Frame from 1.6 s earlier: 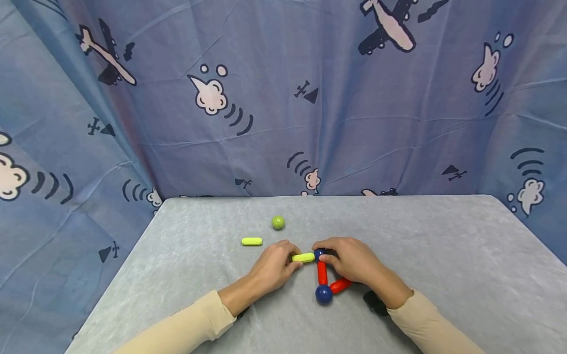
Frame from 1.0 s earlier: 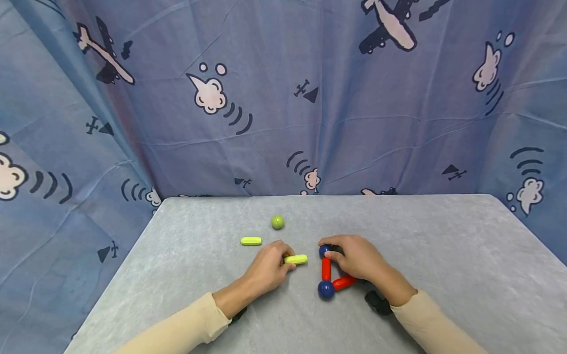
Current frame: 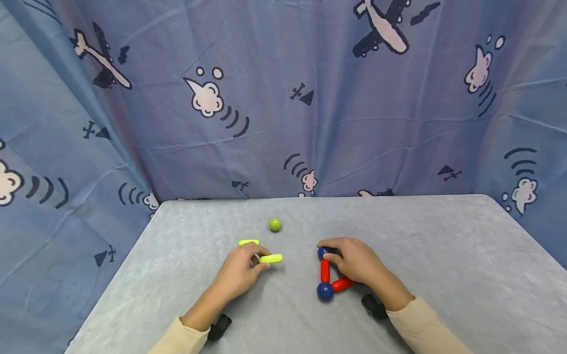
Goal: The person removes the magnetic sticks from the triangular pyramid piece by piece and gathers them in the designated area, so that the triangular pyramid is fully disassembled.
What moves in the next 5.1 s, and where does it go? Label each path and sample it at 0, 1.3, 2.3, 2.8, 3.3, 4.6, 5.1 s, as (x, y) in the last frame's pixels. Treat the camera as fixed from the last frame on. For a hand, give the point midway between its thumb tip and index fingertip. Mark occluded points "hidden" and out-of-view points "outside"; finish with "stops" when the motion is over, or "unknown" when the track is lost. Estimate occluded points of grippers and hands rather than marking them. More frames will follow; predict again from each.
yellow-green magnetic stick: (271, 259) (243, 251) stops
left hand: (280, 261) (252, 252) (253, 252) (253, 252) (252, 249) (333, 250) (333, 254)
right hand: (331, 251) (331, 251) (331, 252) (330, 252) (330, 251) (344, 259) (344, 261)

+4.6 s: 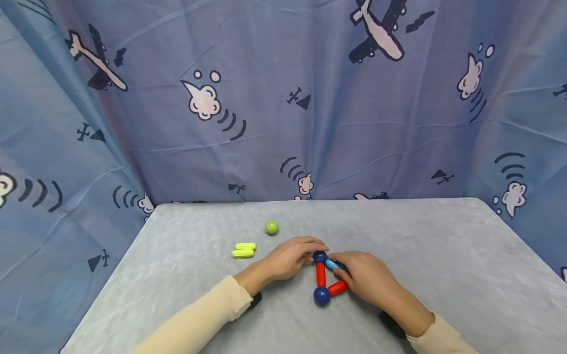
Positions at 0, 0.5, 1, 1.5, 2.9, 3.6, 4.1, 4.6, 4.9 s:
dark blue magnetic ball: (320, 257) (320, 258) (317, 259) (316, 262) (310, 275) (309, 276) (309, 276) (308, 277) (307, 281)
red magnetic stick: (321, 274) (321, 276) (321, 277) (320, 280) (325, 292) stops
dark blue magnetic ball: (322, 296) (323, 298) (325, 299) (327, 301) (342, 310) (342, 311) hidden hidden hidden
left hand: (330, 254) (329, 258) (328, 258) (326, 260) (323, 276) (321, 275) (321, 276) (321, 277) (319, 281)
right hand: (340, 262) (340, 264) (341, 267) (342, 267) (336, 273) (330, 289) stops

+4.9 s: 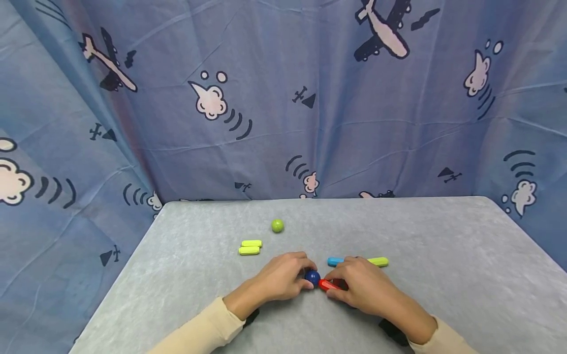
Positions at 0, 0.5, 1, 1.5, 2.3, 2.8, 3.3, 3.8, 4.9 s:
dark blue magnetic ball: (312, 278) (311, 279) (312, 279) (303, 271) (301, 274) (290, 276) (282, 271) (281, 270) (248, 260)
left hand: (325, 278) (324, 278) (322, 277) (315, 271) (312, 273) (302, 274) (294, 270) (292, 268) (261, 259)
right hand: (334, 289) (334, 289) (334, 288) (338, 289) (344, 269) (357, 268) (357, 268) (358, 280) (363, 278)

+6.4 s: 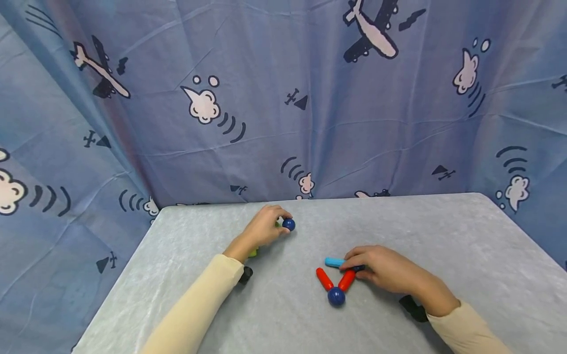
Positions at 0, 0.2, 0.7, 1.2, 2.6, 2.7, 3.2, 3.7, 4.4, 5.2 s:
red magnetic stick: (325, 279) (324, 278) (323, 277) (323, 278) (313, 288) stops
left hand: (300, 224) (301, 225) (301, 225) (327, 263) (325, 290) (326, 292) (320, 292) stops
right hand: (356, 273) (356, 272) (357, 273) (351, 277) (334, 299) (336, 299) (331, 299) stops

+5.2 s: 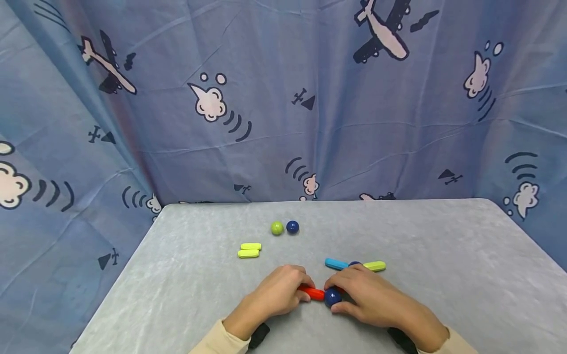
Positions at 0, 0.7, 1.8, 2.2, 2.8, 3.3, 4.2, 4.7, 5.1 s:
red magnetic stick: (313, 293) (311, 292) (309, 291) (306, 290) (305, 290) (273, 277) (245, 262) stops
left hand: (322, 294) (320, 293) (318, 291) (316, 291) (314, 292) (285, 280) (254, 264) stops

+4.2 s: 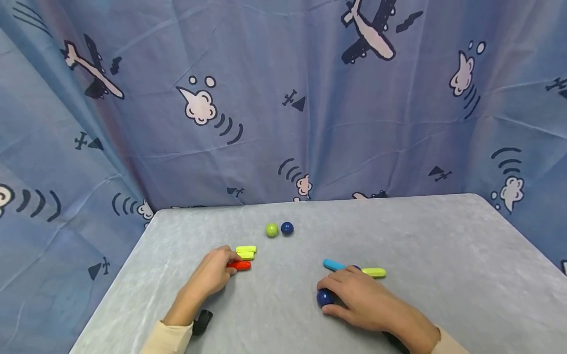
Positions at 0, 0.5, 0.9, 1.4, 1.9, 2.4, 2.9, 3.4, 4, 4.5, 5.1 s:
dark blue magnetic ball: (325, 298) (325, 298) (325, 298) (325, 298) (325, 298) (317, 300) (311, 304) (309, 303) (307, 302) (306, 300) (291, 290)
red magnetic stick: hidden hidden hidden (338, 288) (337, 289) (331, 293) (326, 298) (325, 298) (324, 298) (323, 299) (328, 297)
left hand: (249, 267) (245, 266) (245, 264) (245, 264) (258, 265) (304, 294) (325, 306) (324, 306) (322, 304) (320, 302) (305, 290)
right hand: (328, 299) (328, 299) (328, 299) (335, 291) (343, 292) (338, 295) (330, 300) (330, 301) (330, 301) (329, 301) (334, 300)

